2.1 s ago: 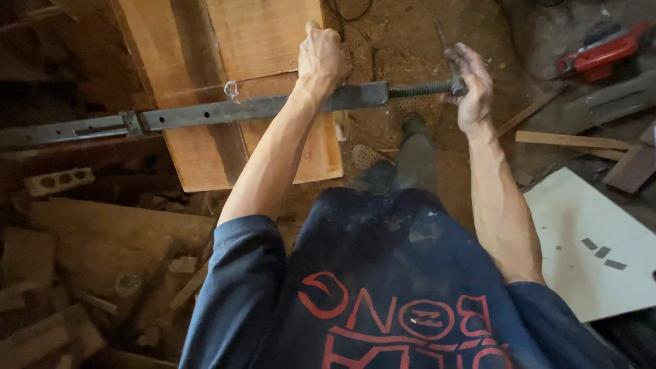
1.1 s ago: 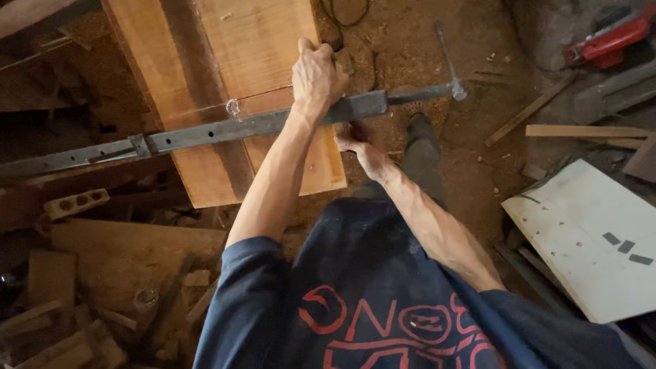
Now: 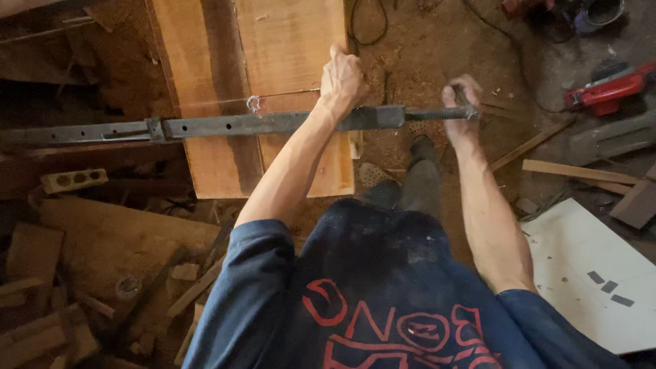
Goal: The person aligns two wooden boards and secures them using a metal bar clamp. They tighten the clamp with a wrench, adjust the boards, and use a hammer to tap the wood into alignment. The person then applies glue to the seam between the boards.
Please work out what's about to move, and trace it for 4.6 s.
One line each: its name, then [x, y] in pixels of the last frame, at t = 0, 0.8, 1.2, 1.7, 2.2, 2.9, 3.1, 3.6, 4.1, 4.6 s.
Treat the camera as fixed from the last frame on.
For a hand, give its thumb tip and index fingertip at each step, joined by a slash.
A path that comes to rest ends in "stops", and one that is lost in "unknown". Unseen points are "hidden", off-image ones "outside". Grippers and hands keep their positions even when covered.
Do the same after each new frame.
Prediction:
long metal bar clamp: [251, 124] [248, 125] [248, 125] [248, 125] [248, 121] [249, 125] [247, 122] [247, 123] [245, 122] [258, 99]
long steel bolt (clamp handle): [463, 100] [480, 127] [466, 134] stops
small wooden block: [356, 133] [359, 137] [357, 146] [353, 145] [353, 142] [360, 144] [360, 141] [359, 138] [362, 136] [341, 90]
left hand: [356, 79]/[353, 73] [358, 78]/[355, 74] [358, 87]/[354, 79] [354, 86]/[353, 77] [355, 85]/[353, 72] [357, 88]/[355, 78] [360, 83]/[357, 75] [358, 85]/[355, 73] [360, 83]/[355, 75] [398, 137]/[391, 137]
right hand: [447, 91]/[450, 88] [582, 140]/[545, 115] [504, 110]/[502, 90] [421, 143]/[416, 143] [468, 104]/[464, 103] [438, 127]/[453, 116] [439, 129]/[460, 123] [438, 120]/[455, 113] [443, 97]/[462, 124] [484, 135]/[468, 145]

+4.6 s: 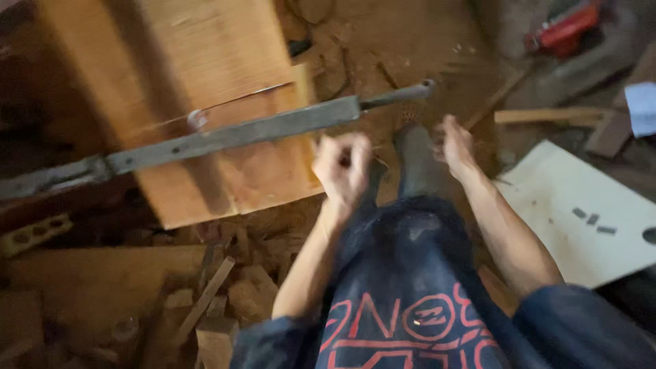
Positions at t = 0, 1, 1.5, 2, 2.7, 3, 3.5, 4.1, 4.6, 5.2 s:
long metal bar clamp: [212, 140] [212, 140] [212, 140] [212, 140] [215, 171] [209, 165] [197, 172] [190, 197] stops
long steel bolt (clamp handle): [430, 126] [430, 126] [449, 35] [557, 183] [445, 227] [399, 173] [321, 224] [309, 262] [339, 203] [356, 147]
left hand: [362, 140]/[355, 141] [405, 128]/[401, 129] [405, 134]/[398, 135] [408, 136]/[397, 125] [384, 105]/[408, 105] [395, 102]/[417, 102] [381, 121]/[398, 118] [341, 140]/[340, 115] [351, 147]/[334, 131] [297, 162]/[313, 141]
right hand: [450, 119]/[436, 129] [397, 134]/[400, 127] [409, 126]/[407, 136] [465, 134]/[460, 130] [423, 128]/[427, 122] [406, 97]/[412, 96] [381, 120]/[376, 104] [403, 157]/[408, 137] [407, 172]/[402, 153] [380, 46]/[384, 62]

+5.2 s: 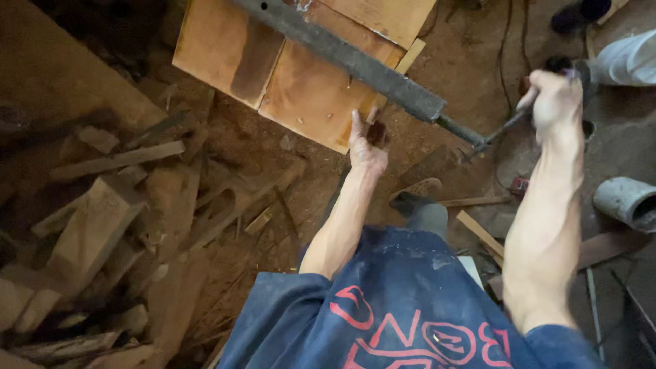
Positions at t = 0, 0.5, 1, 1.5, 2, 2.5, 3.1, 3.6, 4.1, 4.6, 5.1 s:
long metal bar clamp: [308, 36] [308, 36] [308, 36] outside outside outside [285, 3] [296, 14] [293, 16] [294, 17] [290, 25]
long steel bolt (clamp handle): [509, 125] [522, 106] [495, 133] [481, 156] [480, 144] [499, 129] [509, 110] [483, 153] [476, 166] [479, 152] [519, 123]
left hand: [353, 112]/[379, 108] [335, 127]/[344, 123] [413, 127]/[414, 97] [444, 104]/[451, 99] [443, 104]/[443, 99] [440, 105]/[441, 102] [441, 98]/[442, 93] [448, 108]/[447, 106] [444, 112]/[445, 108] [437, 108]/[439, 104] [441, 108]/[439, 109]
right hand: [539, 75]/[529, 92] [520, 97]/[492, 112] [467, 153]/[460, 150] [491, 161]/[492, 163] [485, 157]/[484, 164] [561, 43]/[552, 48] [499, 119]/[474, 122] [459, 170]/[453, 165] [469, 178]/[479, 171] [465, 178]/[462, 183] [559, 89]/[535, 113]

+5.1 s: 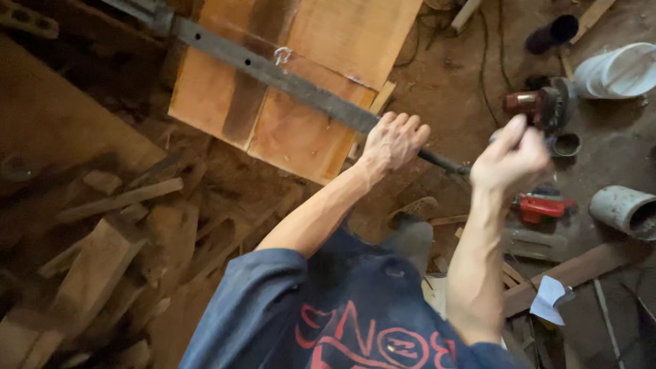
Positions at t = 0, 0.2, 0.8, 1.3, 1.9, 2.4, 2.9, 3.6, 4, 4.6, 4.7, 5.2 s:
long metal bar clamp: [266, 72] [271, 63] [276, 61] stops
long steel bolt (clamp handle): [487, 149] [478, 155] [459, 156] [460, 152] [459, 153] [464, 152] [467, 161] [459, 158] [472, 161] [473, 165] stops
left hand: [417, 136]/[415, 136] [419, 135]/[420, 126] [433, 182]/[414, 155] [441, 172]/[428, 154] [450, 170]/[444, 158] [448, 170]/[442, 156] [450, 176]/[446, 157] [453, 138]/[442, 150] [477, 151]/[454, 160] [471, 156]/[471, 162] [471, 161]/[470, 166] [467, 179]/[468, 170]
right hand: [518, 117]/[501, 139] [517, 91]/[510, 118] [486, 107]/[471, 130] [493, 115]/[476, 139] [493, 114]/[476, 138] [499, 112]/[482, 134] [512, 118]/[494, 145] [498, 136]/[496, 123] [494, 143]/[493, 128] [468, 166]/[478, 155] [465, 179]/[488, 161] [445, 191]/[462, 180]

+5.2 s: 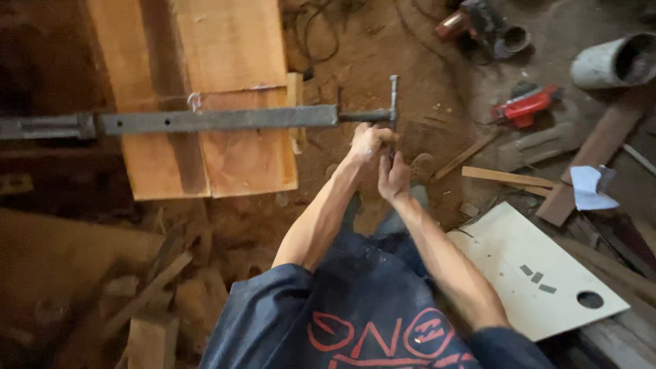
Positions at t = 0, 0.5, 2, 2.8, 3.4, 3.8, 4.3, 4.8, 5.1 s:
long metal bar clamp: [195, 121] [195, 121] [195, 121] [195, 121] [183, 136] [186, 142] [189, 145] [188, 152] [186, 150]
long steel bolt (clamp handle): [394, 123] [380, 123] [377, 136] [371, 123] [374, 127] [375, 131] [383, 144] [375, 143] [374, 144]
small wooden block: [295, 99] [295, 99] [295, 99] [280, 103] [280, 109] [282, 114] [284, 123] stops
left hand: [392, 135]/[389, 126] [283, 149]/[294, 140] [282, 142]/[291, 138] [279, 144]/[292, 143] [275, 149]/[288, 144] [277, 152]/[289, 145] [278, 161]/[287, 157] stops
right hand: [382, 155]/[393, 138] [370, 105]/[367, 107] [370, 176]/[380, 160] [371, 132]/[363, 134] [356, 112]/[368, 117] [357, 119]/[362, 117] [362, 131]/[364, 125] [355, 129]/[359, 123] [353, 127]/[356, 121]

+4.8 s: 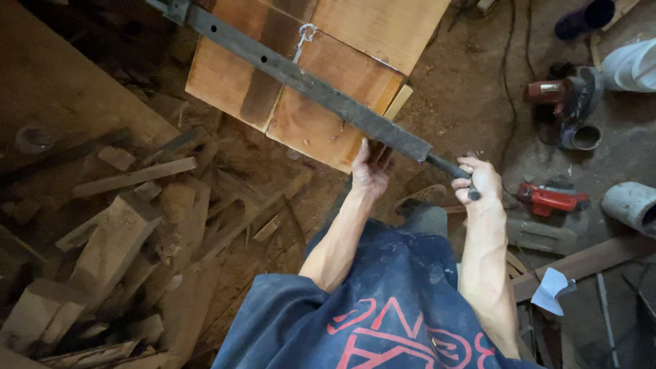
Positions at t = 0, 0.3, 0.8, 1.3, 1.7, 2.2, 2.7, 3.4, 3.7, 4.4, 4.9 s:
long metal bar clamp: [287, 73] [287, 69] [302, 63] [290, 53] [291, 62] stops
long steel bolt (clamp handle): [472, 186] [471, 186] [472, 181] [475, 182] [477, 180] [476, 213] [475, 185] [472, 189] [511, 164] [496, 186] [466, 207]
small wooden block: [396, 108] [396, 106] [401, 100] [404, 97] [402, 106] stops
left hand: [363, 142]/[376, 143] [365, 142]/[378, 142] [369, 136]/[380, 137] [377, 135]/[378, 138] [375, 138]/[378, 137] [372, 134]/[383, 132] [373, 133]/[384, 136] [373, 138]/[383, 134] [376, 139]/[382, 144] [378, 136]/[383, 135] [378, 134]/[387, 138]
right hand: [463, 159]/[470, 156] [463, 158]/[470, 153] [464, 157]/[468, 147] [470, 156]/[476, 147] [479, 159]/[482, 147] [466, 203]/[471, 199] [448, 202]/[461, 200] [482, 176]/[485, 169] [496, 173]/[512, 154] [486, 184]/[488, 177] [453, 211]/[453, 206]

